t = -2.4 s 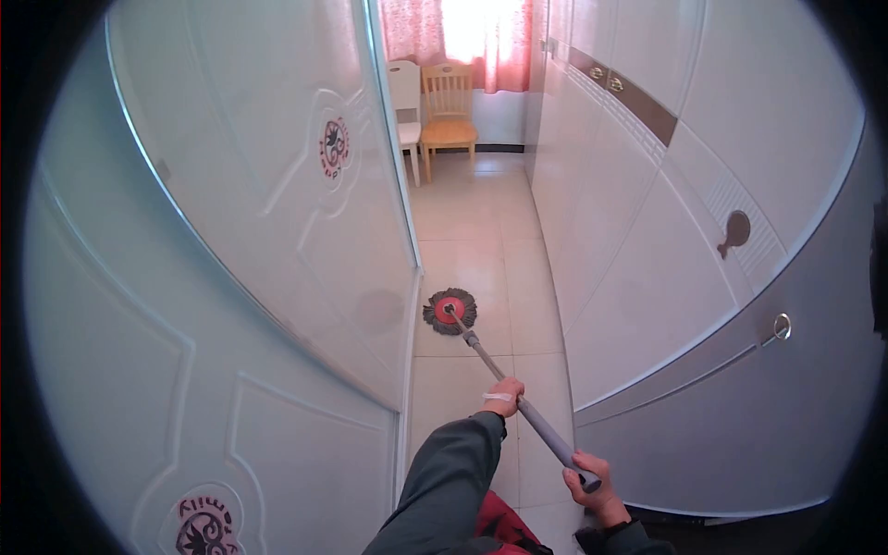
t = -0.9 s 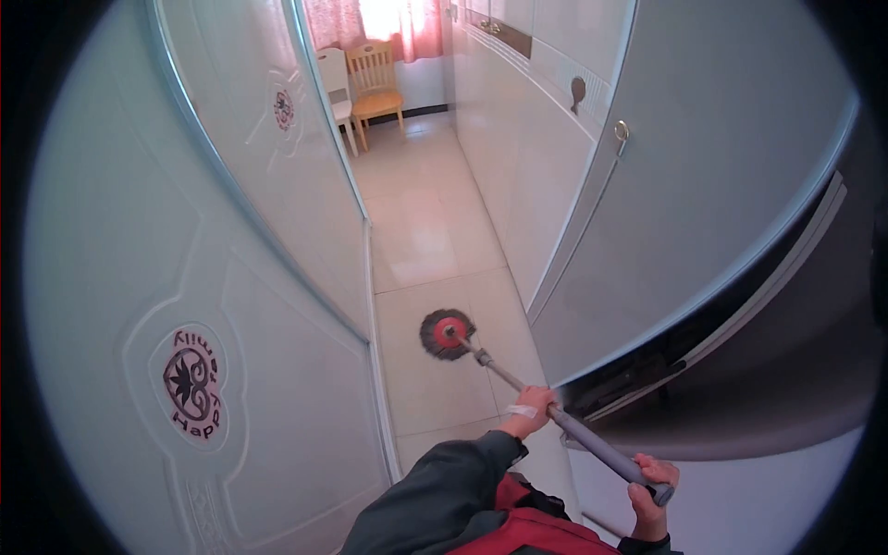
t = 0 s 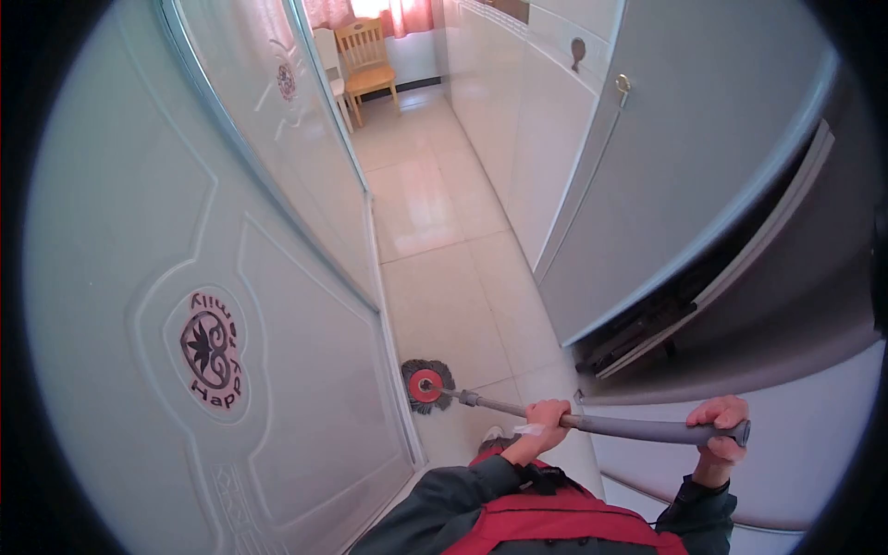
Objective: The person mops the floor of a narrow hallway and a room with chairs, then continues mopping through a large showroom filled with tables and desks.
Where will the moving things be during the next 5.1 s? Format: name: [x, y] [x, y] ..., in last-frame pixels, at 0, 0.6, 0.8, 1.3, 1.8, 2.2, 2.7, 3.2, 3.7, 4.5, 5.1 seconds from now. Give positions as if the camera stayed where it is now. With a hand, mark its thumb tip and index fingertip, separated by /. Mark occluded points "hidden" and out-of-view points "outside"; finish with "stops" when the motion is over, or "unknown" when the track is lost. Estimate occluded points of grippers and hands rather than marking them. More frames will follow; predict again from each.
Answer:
spin mop with red head and gray handle: [505, 407] [642, 471] [648, 505] [623, 520] outside outside outside outside outside hidden outside
left hand: [567, 422]/[566, 417] [660, 486]/[664, 482] [669, 518]/[672, 512] [641, 507]/[643, 502] [656, 544]/[653, 538] outside outside outside outside unknown
right hand: [715, 443]/[722, 416] outside/[758, 547] unknown

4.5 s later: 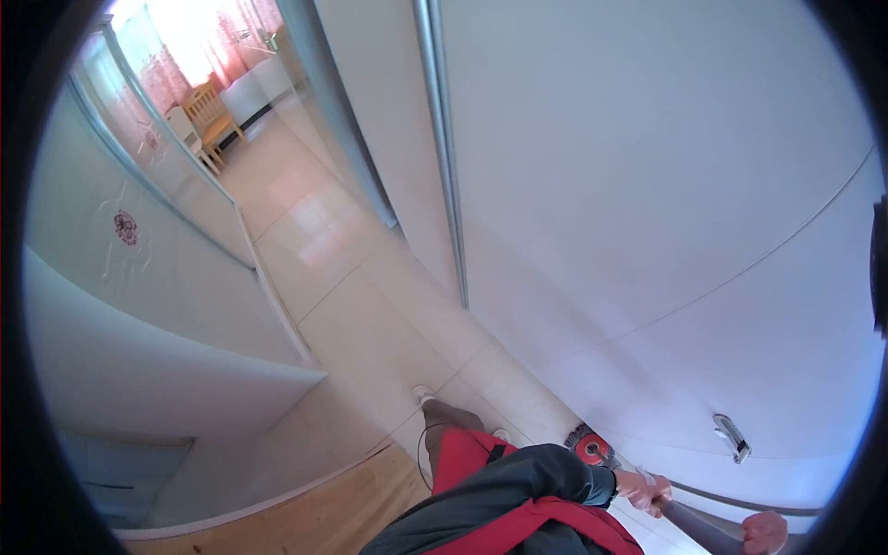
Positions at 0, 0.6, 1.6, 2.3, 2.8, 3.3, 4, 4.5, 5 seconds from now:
spin mop with red head and gray handle: [622, 472] [379, 328] [504, 477] [559, 479] [370, 345] [391, 432] [380, 479] [487, 523] outside
left hand: [656, 516]/[652, 504] [440, 345]/[435, 339] [581, 478]/[574, 466] [626, 482]/[618, 471] [417, 362]/[416, 352] [469, 431]/[462, 422] [429, 455]/[430, 449] [538, 488]/[540, 484] [602, 550]/[594, 551]
right hand: outside/[752, 543] [508, 404]/[509, 387] [690, 545]/[703, 529] [726, 530]/[734, 522] [455, 431]/[449, 425] [564, 475]/[562, 451] [514, 485]/[505, 463] [653, 541]/[656, 530] outside

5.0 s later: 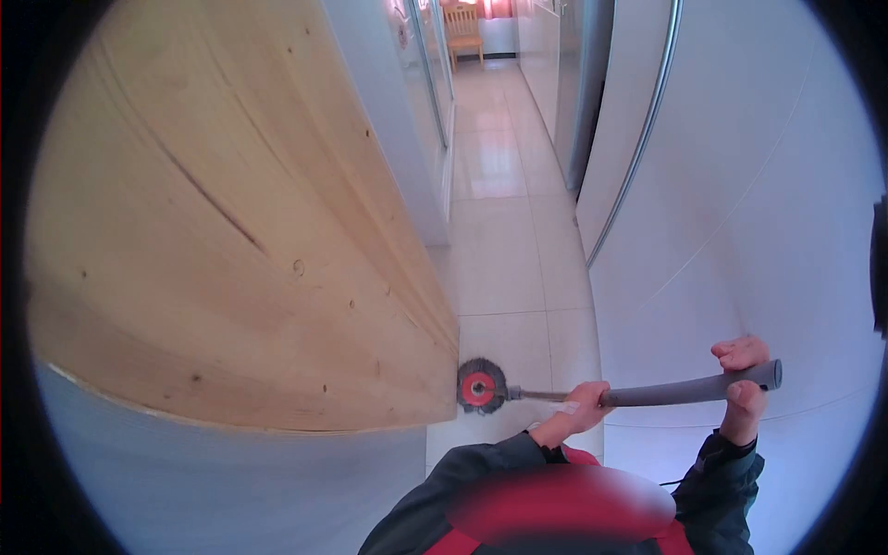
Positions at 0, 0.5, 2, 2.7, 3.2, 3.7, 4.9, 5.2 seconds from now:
spin mop with red head and gray handle: [547, 397] [559, 413] outside [567, 442] outside outside outside outside
left hand: [611, 405]/[604, 400] [613, 436]/[601, 434] outside [569, 462]/[574, 454] outside outside [561, 554]/[561, 548] outside
right hand: [735, 388]/[733, 363] [668, 527]/[680, 517] unknown

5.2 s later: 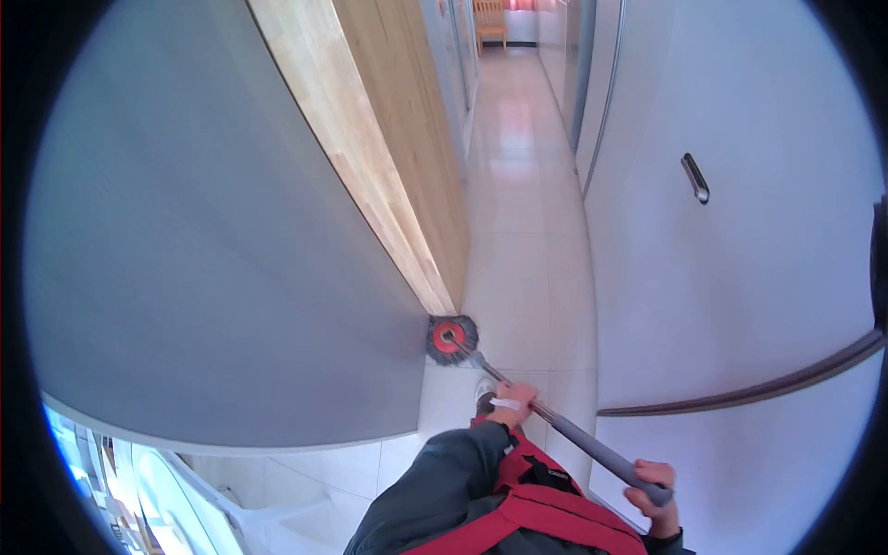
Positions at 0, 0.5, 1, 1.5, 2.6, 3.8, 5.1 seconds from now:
spin mop with red head and gray handle: [498, 376] [480, 416] [434, 511] [532, 490] outside outside outside
left hand: [532, 407]/[531, 400] [525, 433]/[522, 429] [509, 503]/[498, 501] [561, 508]/[564, 503] outside outside outside
right hand: [627, 495]/[641, 477] [612, 529]/[629, 513] outside/[614, 545] outside outside unknown

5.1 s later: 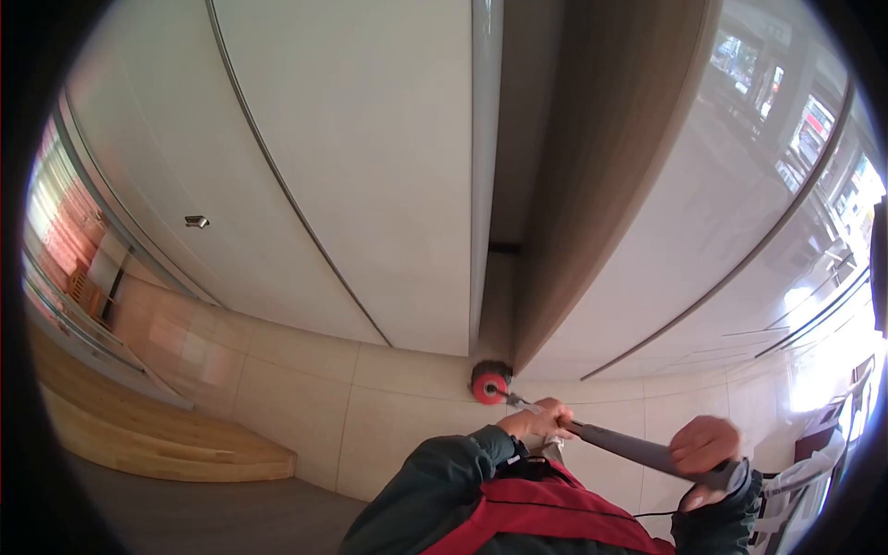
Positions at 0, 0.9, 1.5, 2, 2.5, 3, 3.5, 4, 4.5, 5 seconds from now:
spin mop with red head and gray handle: [534, 408] [425, 393] [657, 387] [698, 394] [623, 516] [647, 531] [725, 366] [728, 424] outside [745, 499]
left hand: [567, 433]/[558, 424] [467, 411]/[459, 401] [685, 394]/[679, 384] [718, 381]/[710, 377] [627, 460]/[621, 471] [631, 491]/[628, 497] [712, 352]/[710, 348] [726, 381]/[720, 384] [682, 539]/[677, 547] [720, 474]/[707, 492]
right hand: [680, 512]/[678, 472] [571, 436]/[574, 418] [804, 355]/[801, 340] [821, 340]/[822, 323] [772, 403]/[770, 394] [755, 421]/[752, 423] [819, 299]/[817, 289] [809, 296]/[801, 286] [772, 484]/[768, 490] [805, 414]/[799, 414]

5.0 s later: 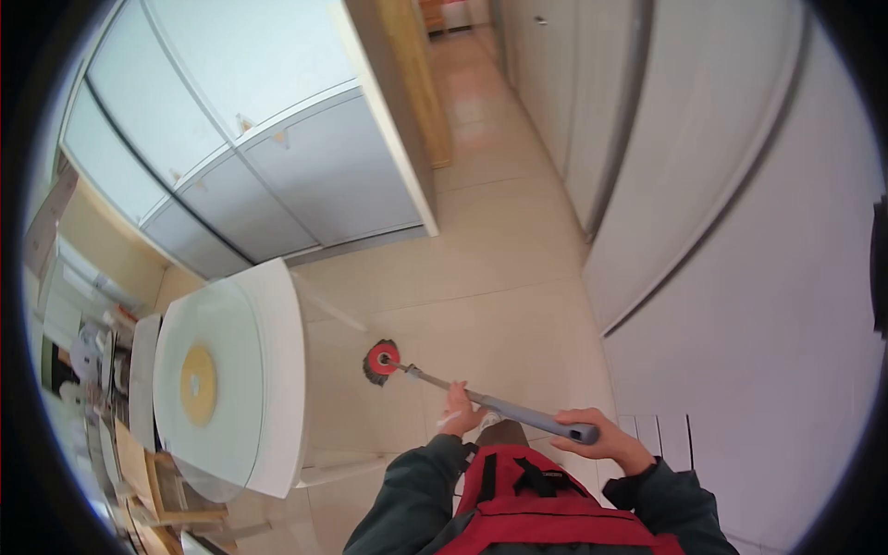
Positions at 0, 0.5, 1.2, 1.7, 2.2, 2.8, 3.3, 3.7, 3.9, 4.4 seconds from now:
spin mop with red head and gray handle: [438, 383] [626, 401] [614, 390] [622, 501] outside [603, 520] [524, 439] outside outside outside
left hand: [485, 408]/[465, 382] [630, 444]/[638, 417] [612, 419]/[619, 409] [623, 521]/[626, 513] outside [613, 548]/[618, 542] [538, 467]/[546, 455] outside outside outside
right hand: [557, 445]/[559, 424] [665, 527]/[687, 513] [626, 518]/[647, 508] outside unknown

